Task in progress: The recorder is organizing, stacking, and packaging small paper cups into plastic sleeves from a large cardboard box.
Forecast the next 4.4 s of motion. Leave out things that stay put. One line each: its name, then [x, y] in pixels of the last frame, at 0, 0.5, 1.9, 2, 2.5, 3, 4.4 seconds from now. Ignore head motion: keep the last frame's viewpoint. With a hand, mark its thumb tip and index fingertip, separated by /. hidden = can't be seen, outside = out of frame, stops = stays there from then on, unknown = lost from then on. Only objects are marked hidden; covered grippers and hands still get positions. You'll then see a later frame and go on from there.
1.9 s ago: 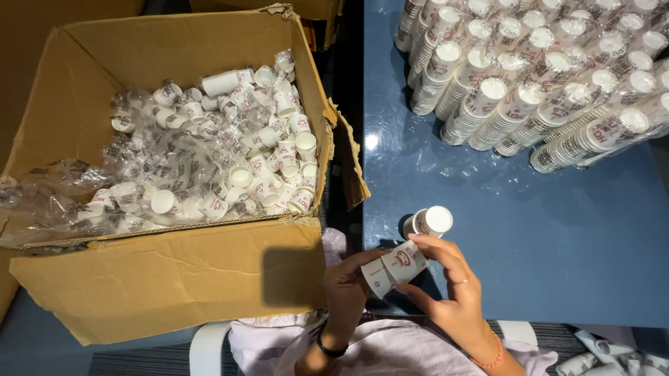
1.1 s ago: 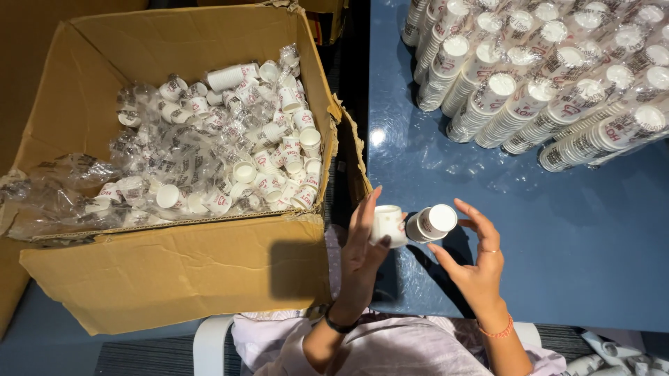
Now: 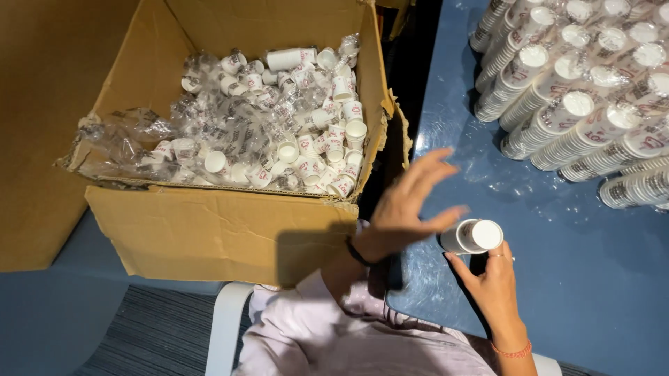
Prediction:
small bunch of nested paper cups: hidden hidden [356, 123] [361, 119] [406, 181] [452, 241] [465, 247]
white paper cup marked HOT: hidden hidden hidden [356, 111] [378, 172] [416, 229] [431, 230]
white printed paper cup: hidden hidden hidden hidden [374, 205] [405, 260] [424, 264]
left hand: [463, 216]/[454, 171] [352, 155]/[338, 121] [352, 126]/[340, 117] [349, 114]/[337, 111] [365, 174]/[382, 167] [399, 218]/[424, 220] [422, 240]/[432, 236]
right hand: [451, 259]/[475, 231] [449, 259]/[506, 221] [449, 254]/[512, 217] [448, 256]/[514, 218] [487, 285]/[520, 277] [449, 263]/[465, 252] [472, 264]/[498, 241]

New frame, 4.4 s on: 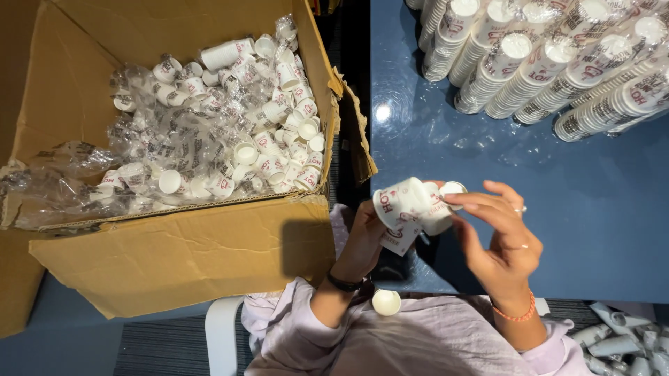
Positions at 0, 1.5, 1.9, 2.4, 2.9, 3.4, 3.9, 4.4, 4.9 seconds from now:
small bunch of nested paper cups: [434, 212] [448, 198] [448, 198] [448, 198] hidden hidden hidden hidden hidden
white printed paper cup: [387, 302] [385, 305] [384, 324] [500, 228] [460, 189] [448, 199] hidden hidden hidden
white paper cup marked HOT: [400, 202] [355, 245] [353, 233] [342, 223] [364, 228] [441, 264] [456, 195] [449, 198] hidden
white printed paper cup: [399, 236] [338, 272] [338, 268] [344, 260] [352, 263] [380, 277] [361, 235] [414, 258] [456, 189]
left hand: [393, 214]/[402, 207] [343, 251]/[356, 252] [348, 243]/[368, 213] [343, 233]/[346, 199] [359, 238]/[365, 209] [391, 262]/[394, 245] [382, 250]/[367, 219] [427, 282]/[421, 234] [386, 254]/[396, 230]
right hand: [441, 229]/[461, 202] [397, 324]/[382, 295] [391, 323]/[369, 307] [472, 255]/[506, 208] [443, 223]/[456, 183] [446, 289]/[451, 253] [471, 215]/[465, 173] [432, 283]/[440, 247] [446, 208]/[481, 171]

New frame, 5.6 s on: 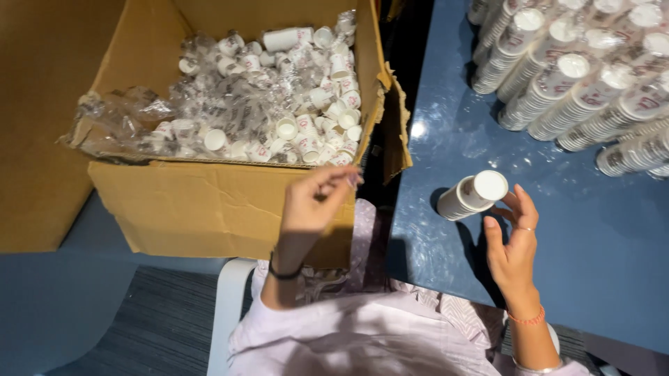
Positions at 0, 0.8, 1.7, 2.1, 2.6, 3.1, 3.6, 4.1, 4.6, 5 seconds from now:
white printed paper cup: hidden [368, 109] [499, 193] [494, 193] [494, 193] [494, 193] [494, 193] [494, 193] [494, 193] hidden
clear plastic sleeve: hidden hidden hidden [272, 106] [254, 113] [243, 113] [295, 143] [415, 279] [417, 250] [584, 216]
left hand: [348, 181]/[354, 169] [345, 117]/[349, 111] [349, 191]/[361, 188] [281, 133]/[253, 110] [238, 102]/[235, 106] [208, 75]/[213, 98] [293, 115]/[284, 142] [432, 226]/[413, 237] [432, 209]/[458, 199] [473, 189]/[479, 183]
right hand: [488, 218]/[520, 187] [508, 237]/[543, 222] [475, 207]/[534, 179] [531, 229]/[570, 210] [549, 236]/[586, 215] [556, 242]/[587, 217] [493, 253]/[512, 250] [439, 284]/[454, 230] [478, 238]/[485, 227] [544, 200]/[540, 190]

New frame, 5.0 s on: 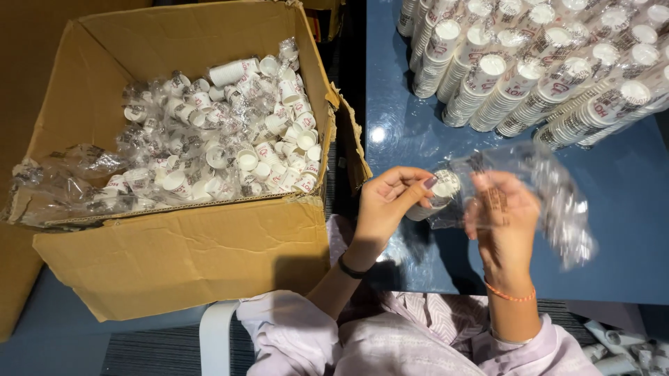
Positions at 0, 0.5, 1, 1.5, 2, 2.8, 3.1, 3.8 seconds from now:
tall stack of paper cups: [433, 196] [433, 196] [433, 196] [432, 200] [434, 199] [428, 184] [430, 193] [432, 187]
clear plastic sleeve: [523, 193] [462, 177] [436, 192] [440, 192] [441, 193] [428, 182] [430, 193] [435, 192]
left hand: [426, 185]/[431, 178] [411, 188]/[415, 182] [395, 196]/[393, 182] [421, 219]/[415, 186] [421, 218]/[417, 185] [416, 217]/[408, 201] [435, 235]/[421, 220] [446, 237]/[439, 209]
right hand: [488, 184]/[483, 176] [460, 198]/[460, 192] [453, 204]/[461, 187] [423, 225]/[447, 190] [428, 227]/[459, 191] [435, 234]/[442, 194] [438, 229]/[456, 208] [455, 230]/[463, 219]

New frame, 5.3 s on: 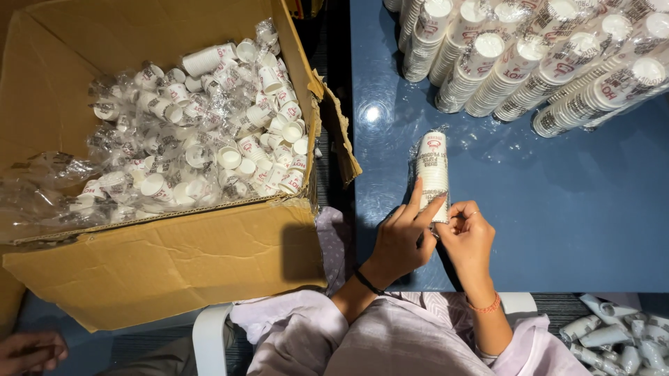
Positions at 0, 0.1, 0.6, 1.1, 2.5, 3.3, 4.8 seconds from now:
tall stack of paper cups: [433, 178] [431, 179] [430, 180] [414, 195] [572, 99] [481, 141] [481, 141]
clear plastic sleeve: [432, 178] [430, 179] [428, 180] [412, 196] [572, 99] [481, 141] [481, 141]
left hand: [426, 229]/[442, 195] [422, 226]/[440, 199] [426, 230]/[436, 203] [423, 225]/[436, 212] [430, 223]/[444, 218] [338, 188]/[343, 177] [254, 152]/[271, 132]
right hand: [439, 221]/[448, 215] [441, 219]/[448, 215] [437, 224]/[448, 217] [453, 219]/[452, 219] [525, 132]/[577, 116] [385, 224]/[389, 214] [384, 218]/[385, 213]

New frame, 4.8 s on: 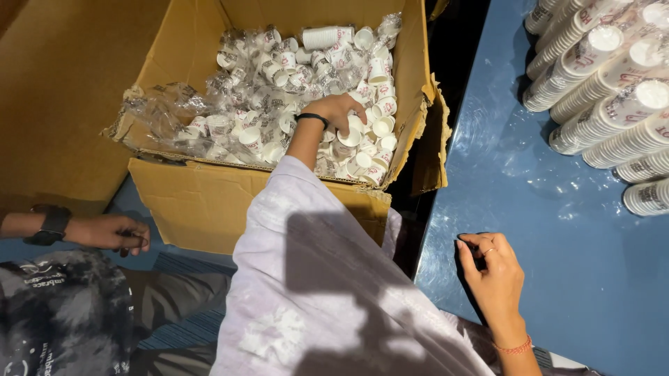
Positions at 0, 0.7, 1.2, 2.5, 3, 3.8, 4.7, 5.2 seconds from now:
handful of paper cups: [352, 127] [381, 142] [449, 242] [452, 253] [437, 237] [424, 220] [431, 213] [435, 221]
short stack of paper cups: hidden hidden hidden [491, 259] [485, 257] [523, 240] [505, 240] [505, 240]
white printed paper cup: hidden [367, 171] [442, 271] [429, 285] [423, 274] [414, 256] [450, 260] [514, 237]
left hand: [342, 137]/[363, 122] [376, 145]/[388, 105] [447, 233]/[473, 211] [456, 253]/[478, 231] [435, 239]/[458, 217] [409, 219]/[436, 207] [424, 218]/[446, 211] [424, 227]/[442, 216]
right hand: [461, 243]/[464, 238] [469, 242]/[471, 236] [470, 259]/[481, 239] [472, 283]/[494, 280] [474, 275]/[497, 249] [512, 253]/[540, 219] [438, 276]/[470, 255] [503, 247]/[531, 236]

